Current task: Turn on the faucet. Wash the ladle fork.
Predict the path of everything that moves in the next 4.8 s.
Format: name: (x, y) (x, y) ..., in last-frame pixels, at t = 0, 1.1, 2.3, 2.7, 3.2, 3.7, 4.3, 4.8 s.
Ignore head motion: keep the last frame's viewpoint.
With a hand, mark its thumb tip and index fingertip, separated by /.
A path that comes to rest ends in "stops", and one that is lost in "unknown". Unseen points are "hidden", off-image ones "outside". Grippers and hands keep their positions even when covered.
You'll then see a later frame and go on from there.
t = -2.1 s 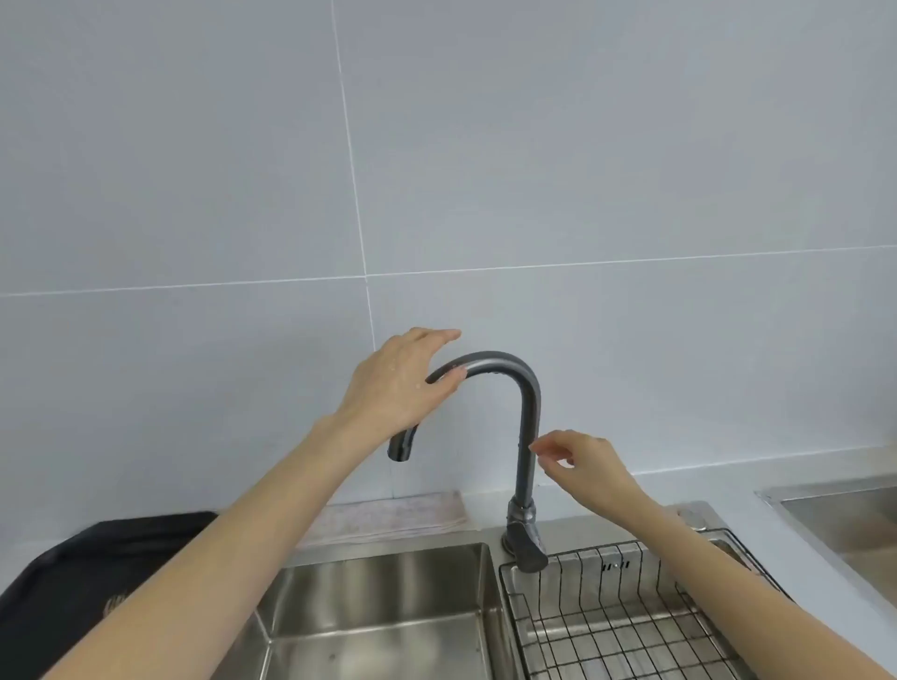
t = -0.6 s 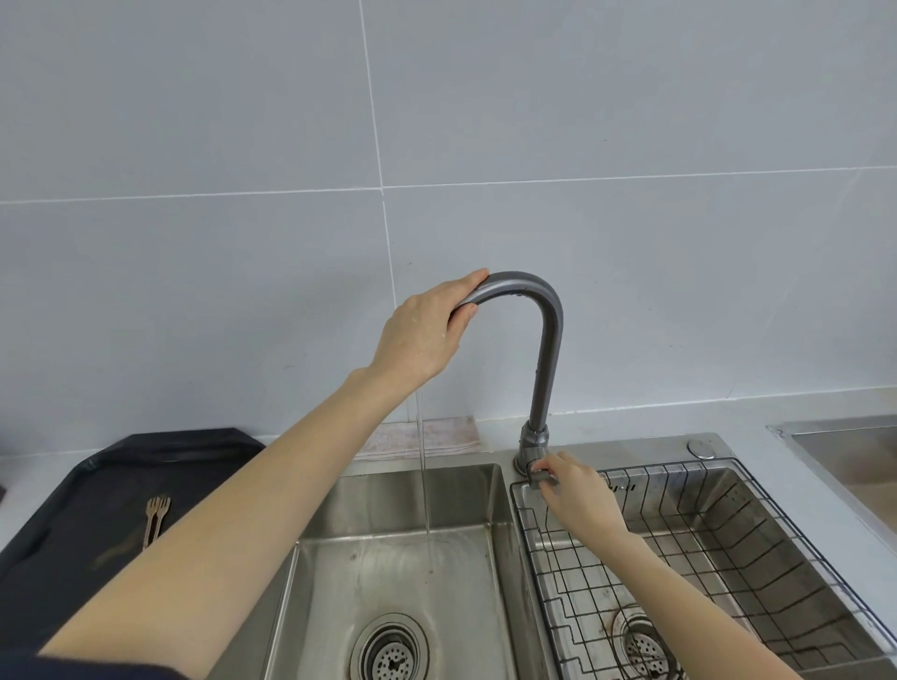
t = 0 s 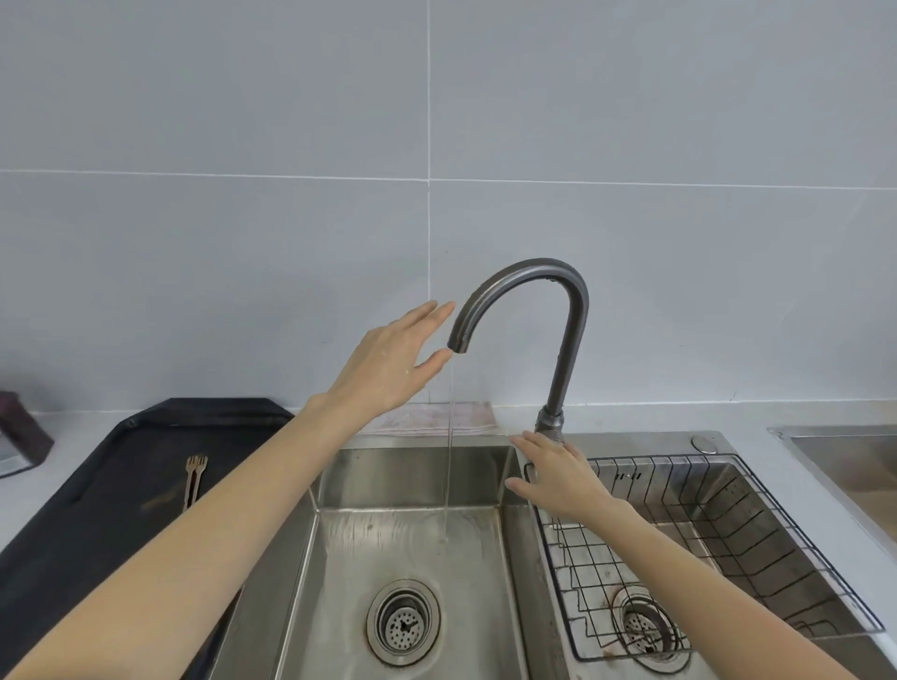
twisted metal ladle fork: (196, 484) (196, 484) (183, 542) (197, 524) (297, 508) (428, 513) (464, 502) (460, 512)
left hand: (444, 346)/(448, 297) (179, 509)/(182, 500) (193, 542)/(185, 552) (205, 528)/(203, 537) (308, 504)/(310, 507) (433, 472)/(437, 475) (460, 418)/(468, 421) (457, 417)/(469, 425)
right hand: (503, 475)/(508, 428) (237, 511)/(241, 504) (178, 569)/(199, 563) (199, 557)/(210, 555) (313, 553)/(312, 549) (434, 565)/(428, 557) (467, 551)/(469, 551) (466, 565)/(466, 566)

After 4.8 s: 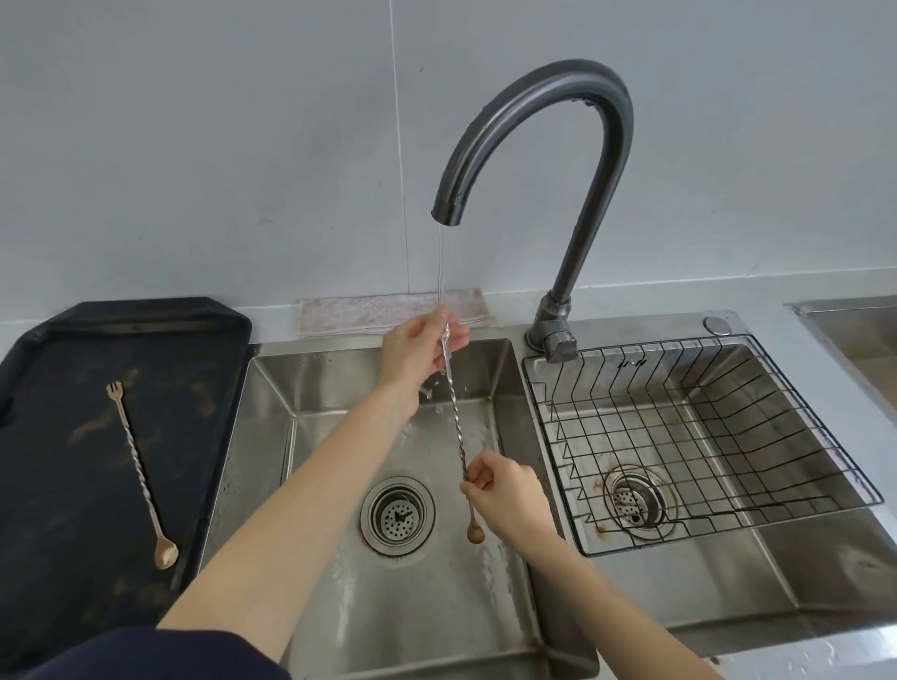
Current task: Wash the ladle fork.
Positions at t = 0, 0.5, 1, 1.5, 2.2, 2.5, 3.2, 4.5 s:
twisted metal ladle fork: (457, 425) (452, 425) (432, 359) (430, 370) (428, 378) (429, 370) (435, 366) (420, 401)
left hand: (448, 314)/(464, 323) (457, 391)/(462, 394) (426, 352)/(447, 359) (443, 357)/(453, 374) (451, 344)/(455, 370) (441, 339)/(457, 353) (454, 339)/(459, 352) (434, 410)/(441, 419)
right hand: (464, 475)/(464, 476) (454, 434)/(454, 433) (446, 358)/(429, 346) (435, 300)/(430, 302) (431, 300)/(438, 307) (439, 289)/(427, 281) (450, 266)/(438, 277) (422, 364)/(417, 361)

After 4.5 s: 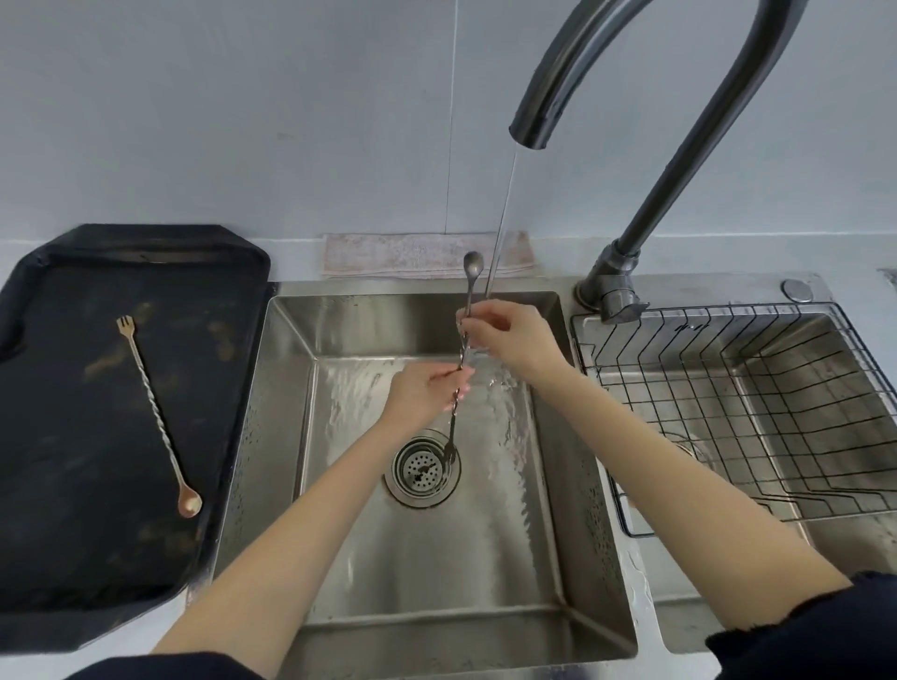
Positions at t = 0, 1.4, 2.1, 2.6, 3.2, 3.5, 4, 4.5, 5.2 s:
twisted metal ladle fork: (462, 362) (446, 481) (441, 495) stops
twisted metal ladle fork: (157, 415) (157, 415) (157, 415) (153, 418) (164, 394) (250, 370) (429, 377) (454, 369) (456, 354)
left hand: (472, 370)/(481, 380) (421, 492)/(433, 481) (256, 388)/(268, 379) (162, 406)/(144, 416) (171, 396)/(172, 404) (259, 359)/(267, 358) (430, 387)/(436, 389) (458, 380)/(463, 385) (454, 361)/(464, 364)
right hand: (464, 319)/(458, 314) (465, 477)/(466, 471) (289, 424)/(284, 421) (155, 450)/(183, 437) (163, 460)/(169, 452) (256, 450)/(259, 446) (459, 305)/(451, 302) (485, 268)/(476, 264) (486, 242)/(472, 239)

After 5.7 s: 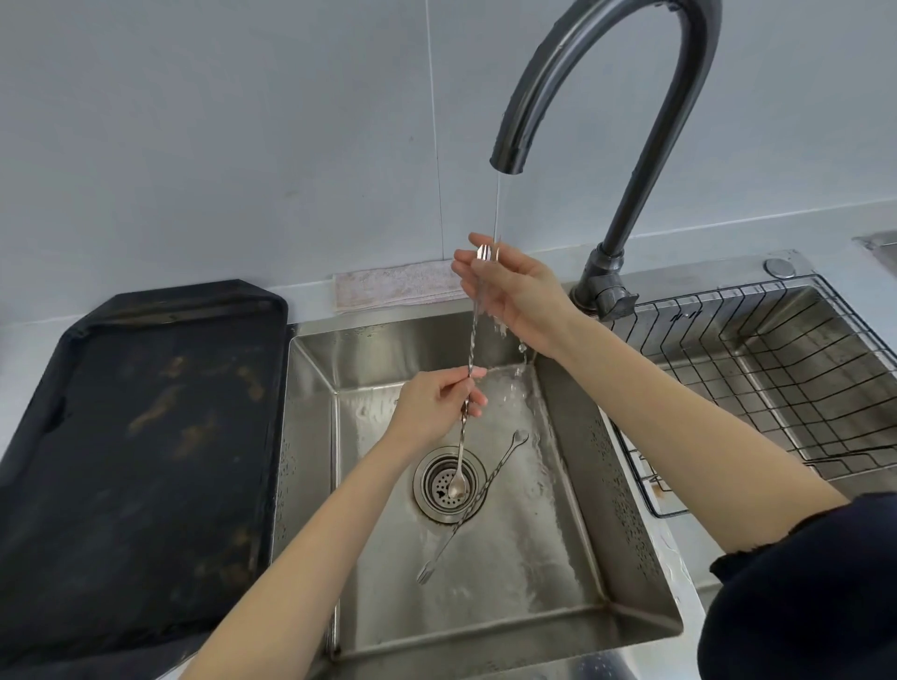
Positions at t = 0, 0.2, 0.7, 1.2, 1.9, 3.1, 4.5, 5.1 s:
twisted metal ladle fork: (469, 369) (473, 369) (466, 350) (498, 343) (500, 341) (507, 324) (465, 445) (458, 515)
left hand: (467, 377)/(485, 372) (477, 370)/(492, 364) (478, 323)/(502, 327) (498, 304)/(512, 299) (490, 248)/(511, 256) (512, 300)/(520, 305) (401, 404)/(404, 402) (379, 521)/(387, 516)
right hand: (475, 267)/(469, 242) (481, 287)/(478, 248) (505, 321)/(493, 310) (502, 390)/(497, 391) (504, 386)/(501, 391) (508, 368)/(511, 374) (524, 469)/(518, 467) (523, 498)/(516, 495)

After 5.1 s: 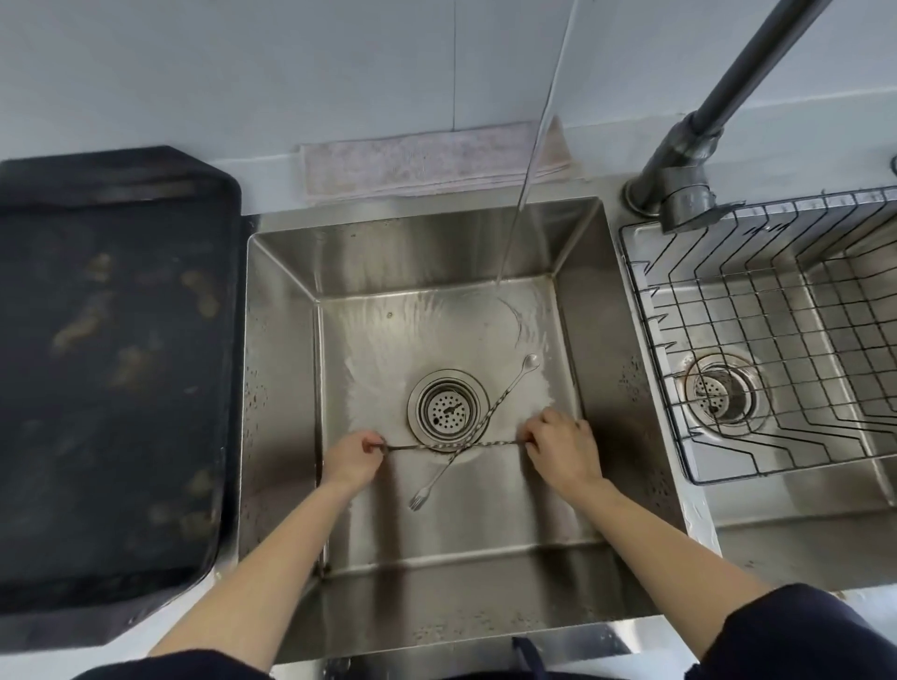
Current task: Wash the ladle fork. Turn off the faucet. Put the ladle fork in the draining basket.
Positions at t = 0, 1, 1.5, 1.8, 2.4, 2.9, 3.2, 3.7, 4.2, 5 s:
twisted metal ladle fork: (455, 446) (470, 449) (470, 449) (470, 449) (470, 449) (470, 449) (470, 449) (462, 448) (464, 452) (469, 432)
left hand: (369, 448)/(378, 441) (470, 267)/(430, 194) outside outside outside (611, 35)/outside (479, 279)/(453, 212) (429, 438)/(423, 409) (419, 451)/(419, 437) (417, 425)/(415, 416)
right hand: (529, 434)/(521, 428) (602, 355)/(596, 320) (745, 229)/(729, 194) (744, 192)/(724, 194) (750, 143)/(725, 152) (617, 247)/(627, 203) (547, 344)/(551, 307) (525, 423)/(519, 410) (520, 435)/(509, 428) (542, 479)/(535, 460)

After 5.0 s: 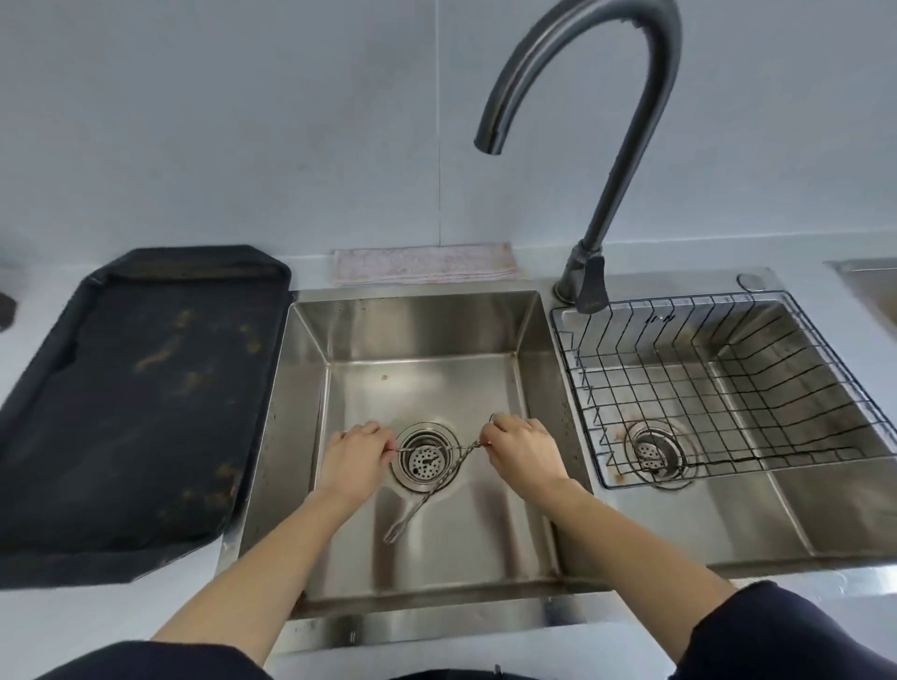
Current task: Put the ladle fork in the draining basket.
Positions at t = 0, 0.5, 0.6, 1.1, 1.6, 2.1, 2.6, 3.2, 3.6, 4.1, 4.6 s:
twisted metal ladle fork: (436, 447) (520, 414) (558, 403) (685, 383) (686, 378) (662, 389) (671, 386) (664, 389) stops
left hand: (396, 441)/(395, 438) (479, 406)/(477, 405) (511, 395)/(510, 394) (648, 371)/(641, 368) (648, 374)/(645, 376) (625, 382)/(623, 383) (637, 375)/(630, 368) (595, 372)/(589, 350) (479, 410)/(472, 378) (419, 451)/(409, 423) (424, 479)/(414, 466)
right hand: (495, 497)/(487, 474) (589, 458)/(583, 439) (620, 448)/(616, 431) (750, 414)/(752, 403) (747, 367)/(730, 367) (727, 407)/(715, 396) (723, 378)/(702, 372) (686, 377)/(664, 351) (567, 432)/(553, 401) (496, 434)/(479, 409) (488, 445)/(474, 436)

